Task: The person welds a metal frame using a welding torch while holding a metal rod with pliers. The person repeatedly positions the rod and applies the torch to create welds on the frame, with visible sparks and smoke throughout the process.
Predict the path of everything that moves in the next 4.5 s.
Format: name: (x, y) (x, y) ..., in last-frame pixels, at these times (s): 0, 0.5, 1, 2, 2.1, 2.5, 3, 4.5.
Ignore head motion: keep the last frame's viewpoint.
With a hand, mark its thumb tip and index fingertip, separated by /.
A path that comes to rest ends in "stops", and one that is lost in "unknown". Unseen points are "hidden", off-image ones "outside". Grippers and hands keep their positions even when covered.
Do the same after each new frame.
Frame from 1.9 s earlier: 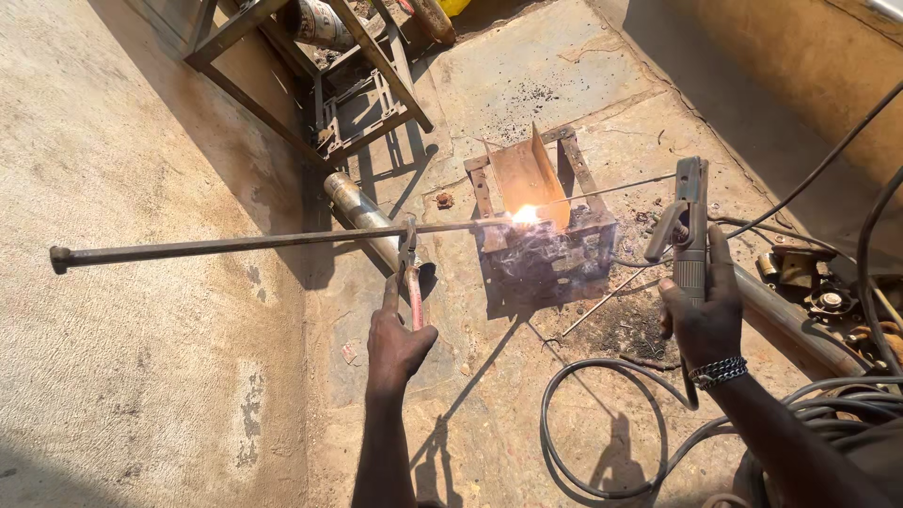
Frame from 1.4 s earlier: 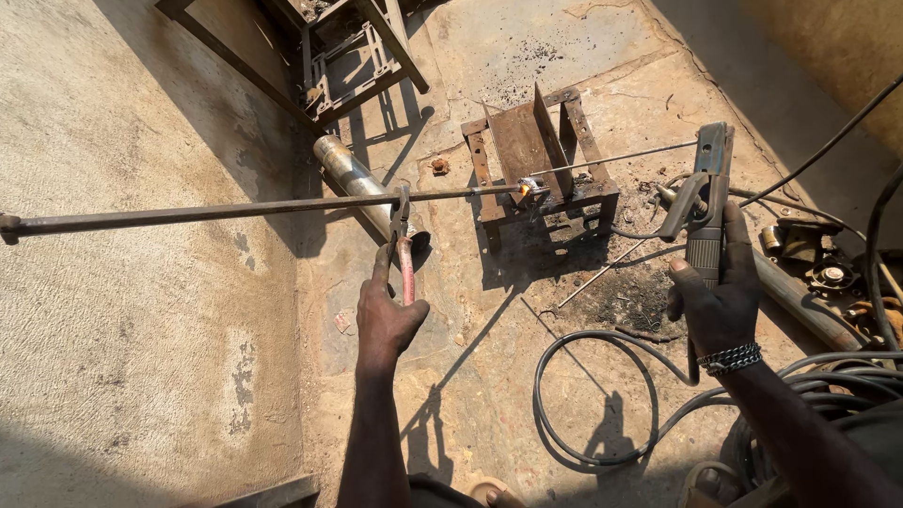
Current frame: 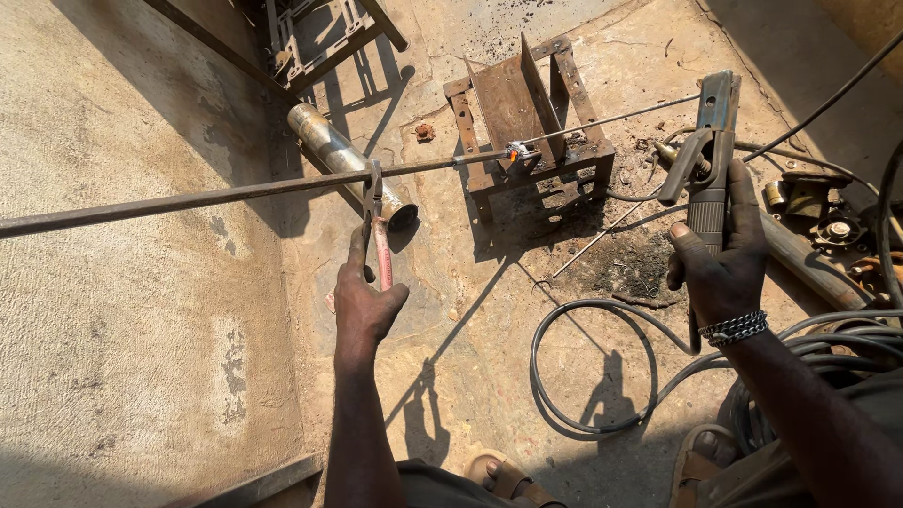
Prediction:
long metal rod: (261, 189) (267, 201) (265, 205) (264, 208) (264, 208) (265, 201) (266, 197) (253, 216)
left hand: (400, 291)/(357, 226) (401, 302)/(361, 234) (401, 299)/(359, 234) (390, 305)/(352, 239) (389, 306)/(351, 241) (396, 301)/(353, 240) (399, 301)/(358, 232) (396, 310)/(362, 260)

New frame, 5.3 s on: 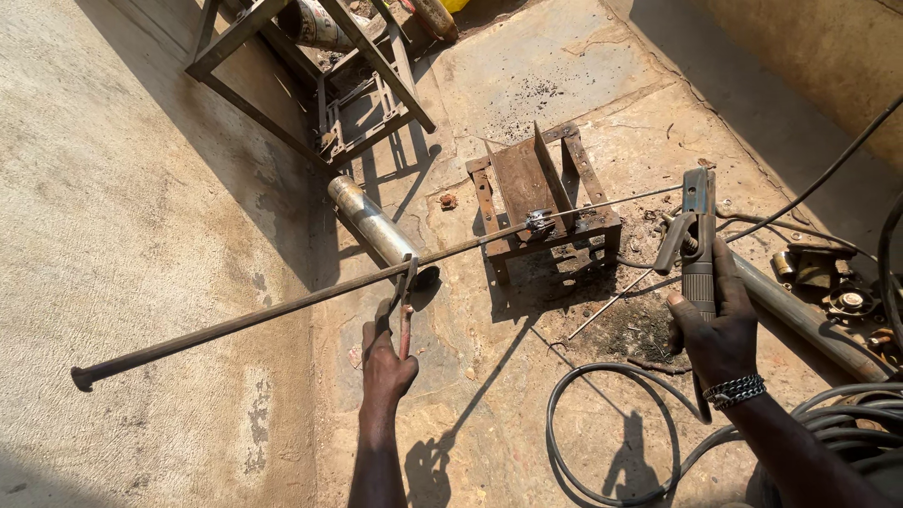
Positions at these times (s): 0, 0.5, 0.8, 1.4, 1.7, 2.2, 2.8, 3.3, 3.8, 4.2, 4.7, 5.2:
long metal rod: (313, 299) (319, 318) (325, 332) (331, 328) (333, 324) (335, 319) (336, 321) (329, 330) (376, 366) stops
red-handled pliers: (405, 301) (405, 312) (408, 321) (411, 321) (412, 317) (411, 314) (412, 315) (422, 309) (443, 309) stops
welding electrode holder with electrode: (697, 248) (716, 241) (715, 245) (705, 246) (702, 244) (691, 245) (695, 242) (704, 232) (713, 231) (705, 233) (695, 234) (691, 236)
left hand: (408, 358)/(395, 334) (403, 366)/(387, 304) (407, 361)/(392, 309) (412, 367)/(395, 311) (412, 362)/(394, 308) (410, 369)/(392, 307) (412, 362)/(394, 305) (412, 362)/(401, 307) (427, 342)/(424, 298) (418, 357)/(422, 299) (420, 353)/(423, 298) (426, 339)/(423, 300)
right hand: (673, 298)/(716, 238) (697, 305)/(741, 242) (692, 307)/(737, 242) (687, 306)/(727, 239) (682, 304)/(723, 241) (674, 302)/(712, 237) (676, 301)/(716, 236) (688, 303)/(726, 235) (704, 308)/(741, 242) (692, 302)/(729, 234) (683, 298)/(720, 234) (676, 295)/(716, 233)

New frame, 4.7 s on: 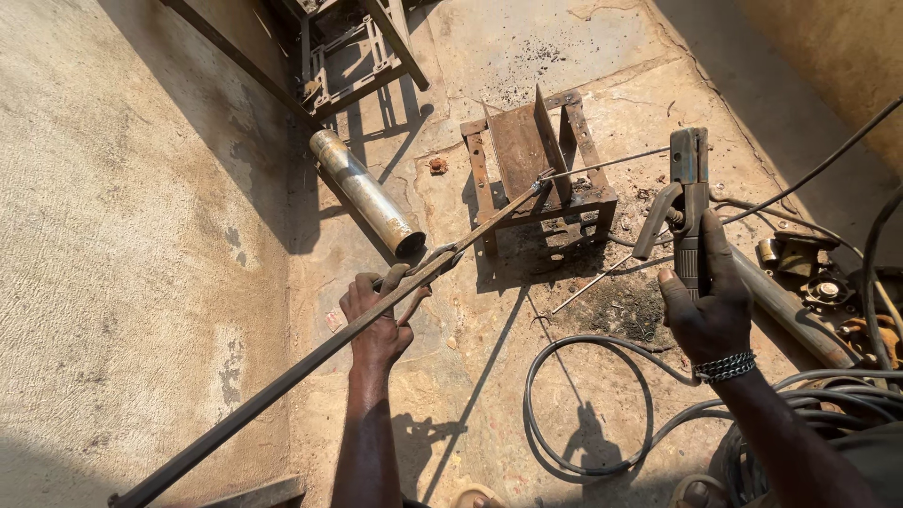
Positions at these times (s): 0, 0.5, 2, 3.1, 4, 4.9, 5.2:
welding electrode holder with electrode: (689, 212) (685, 213) (676, 215) (669, 216) stops
left hand: (399, 319)/(405, 262) (406, 306)/(405, 265) (402, 310)/(405, 261) (414, 300)/(404, 259) (401, 312)/(402, 262) (399, 323)/(401, 265) (398, 322)/(399, 265)
right hand: (669, 277)/(714, 213) (663, 273)/(710, 212) (657, 276)/(700, 213) (653, 277)/(692, 215) stops

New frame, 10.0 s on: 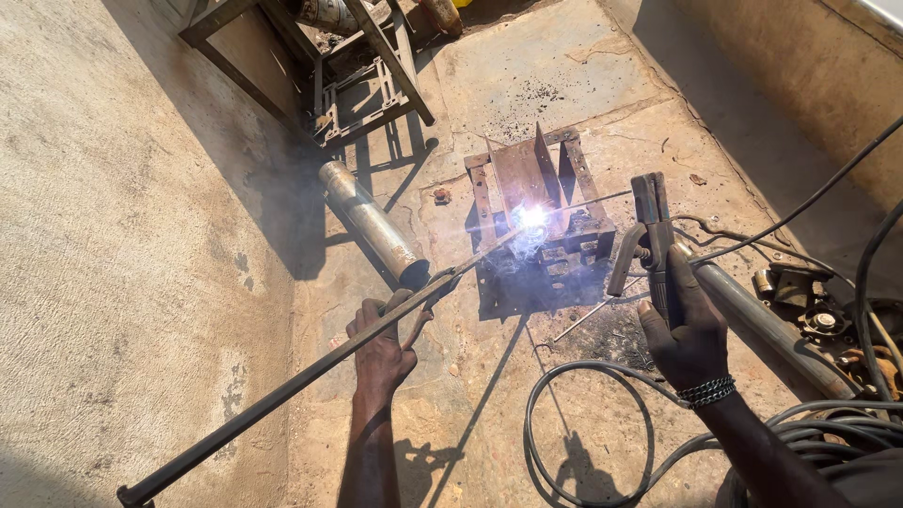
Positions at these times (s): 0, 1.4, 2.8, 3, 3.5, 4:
long metal rod: (348, 347) (356, 357) (322, 295) (327, 298) (352, 294) (392, 368)
red-handled pliers: (426, 299) (436, 311) (430, 306) (434, 308) (480, 302) (504, 318)
welding electrode holder with electrode: (656, 250) (715, 256) (742, 262) (768, 262) (837, 262) (849, 265)
left hand: (402, 342)/(406, 291) (417, 351)/(414, 301) (438, 375)/(405, 308) (446, 381)/(411, 314) (462, 373)/(448, 300) (460, 378)/(467, 308)
right hand: (644, 307)/(680, 246) (686, 315)/(736, 255) (713, 326)/(768, 262) (738, 331)/(795, 261) (798, 337)/(867, 268) (807, 340)/(880, 279)

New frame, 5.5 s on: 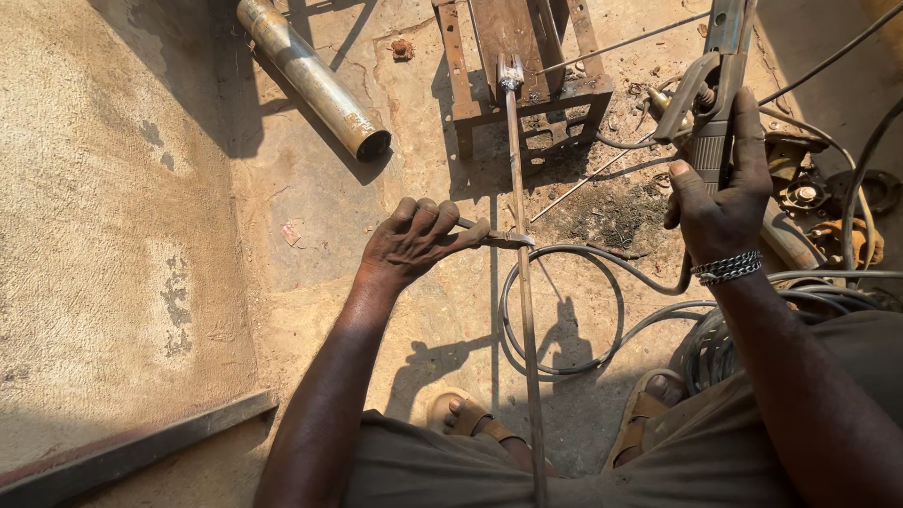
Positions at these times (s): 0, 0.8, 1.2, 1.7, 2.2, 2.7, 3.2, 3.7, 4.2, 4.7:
long metal rod: (525, 296) (521, 300) (522, 303) (522, 303) (504, 302) (299, 198) (292, 163) (304, 165) stops
red-handled pliers: (484, 236) (473, 253) (427, 297) (423, 301) (425, 290) stops
welding electrode holder with electrode: (717, 93) (716, 98) (730, 95) (743, 88) (739, 72) (750, 39) (699, 57) (695, 58) (682, 68) (683, 68)
left hand: (442, 219)/(485, 225) (473, 259)/(450, 241) (454, 271)/(415, 289) (447, 286)/(439, 245) (518, 437)/(520, 406) (196, 249)/(193, 231) (135, 208)/(145, 206) (146, 216)/(160, 210) (156, 215)/(155, 220) (155, 215)/(157, 220)
right hand: (686, 165)/(747, 92) (683, 167)/(746, 96) (691, 160)/(762, 90) (702, 156)/(770, 87) (696, 145)/(774, 68) (696, 111)/(754, 35) (666, 135)/(725, 62) (665, 135)/(722, 59) (649, 135)/(712, 56) (652, 137)/(709, 63)

